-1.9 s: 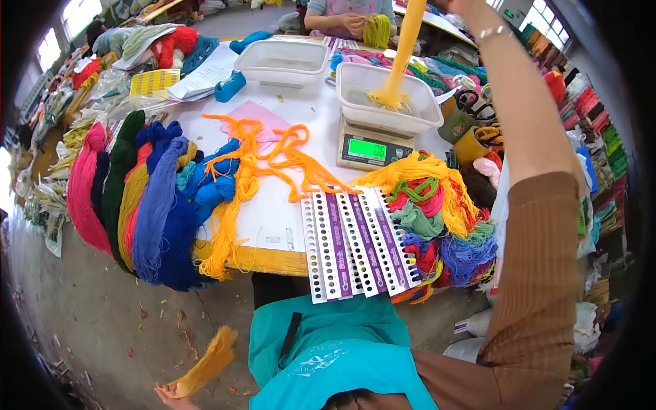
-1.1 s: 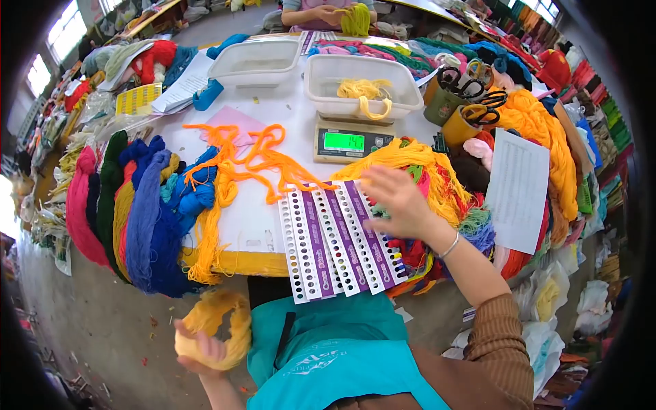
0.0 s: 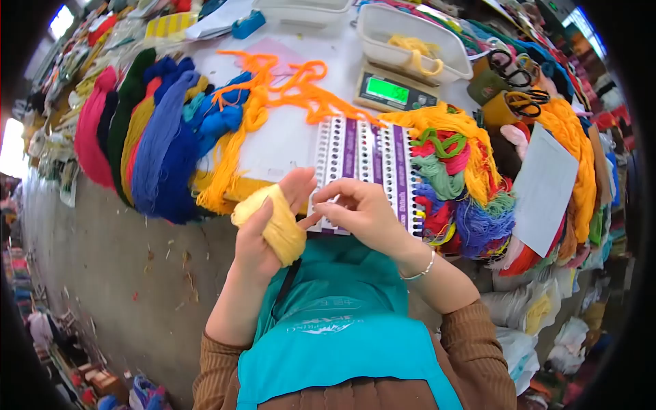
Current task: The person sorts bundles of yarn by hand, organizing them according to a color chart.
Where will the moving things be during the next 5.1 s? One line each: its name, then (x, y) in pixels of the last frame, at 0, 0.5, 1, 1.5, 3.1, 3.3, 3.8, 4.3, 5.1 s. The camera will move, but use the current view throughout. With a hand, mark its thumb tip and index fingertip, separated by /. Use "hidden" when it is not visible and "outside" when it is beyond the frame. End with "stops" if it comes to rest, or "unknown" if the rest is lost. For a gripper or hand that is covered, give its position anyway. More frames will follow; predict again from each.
large pale yellow yarn skein: (273, 219) (260, 234) (253, 236) (236, 230) (198, 311) (205, 296) (211, 271) (214, 268) (210, 261)
left hand: (266, 196)/(298, 171) (261, 214)/(292, 189) (258, 220)/(279, 193) (268, 223)/(261, 185) (149, 312)/(152, 306) (153, 307)/(156, 304) (162, 279)/(170, 273) (160, 274)/(172, 260) (177, 265)/(194, 241)
right hand: (326, 207)/(323, 203) (304, 209)/(300, 209) (297, 213)/(299, 214) (290, 215)/(293, 216) outside (437, 12)/(440, 15) (463, 67)/(460, 60) (449, 83)/(452, 66) (414, 66)/(417, 64)

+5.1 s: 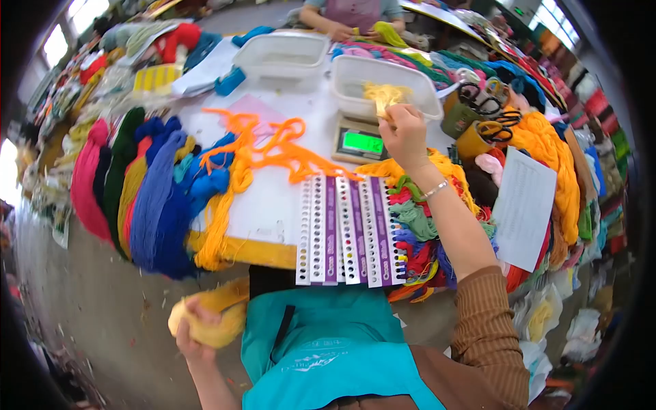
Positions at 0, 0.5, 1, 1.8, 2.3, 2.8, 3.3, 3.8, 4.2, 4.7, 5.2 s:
large pale yellow yarn skein: (210, 316) (229, 307) (234, 310) (229, 303) (224, 316) (176, 331) (192, 319) (264, 229) (265, 218) (268, 217) (271, 213)
small pale yellow yarn bundle: (384, 98) (292, 203) (297, 213) (298, 214) (299, 211) (490, 132) (474, 179) (429, 205) (410, 201) (419, 200) (418, 201)
left hand: (180, 320)/(194, 298) (215, 292)/(244, 257) (233, 296)/(255, 266) (253, 296)/(252, 267) (232, 313)/(243, 305) (112, 342)/(106, 308) (169, 296)/(178, 282) (310, 204)/(303, 205) (296, 185)/(297, 193) (303, 184)/(307, 185) (307, 179)/(308, 185)
right hand: (383, 121)/(386, 119) (250, 289)/(249, 286) (269, 287)/(268, 288) (271, 288)/(271, 291) (285, 288)/(292, 287) (597, 105)/(589, 97) (461, 128)/(451, 131) (308, 214)/(306, 215) (299, 193)/(298, 185) (310, 180)/(314, 183) (312, 179)/(315, 181)

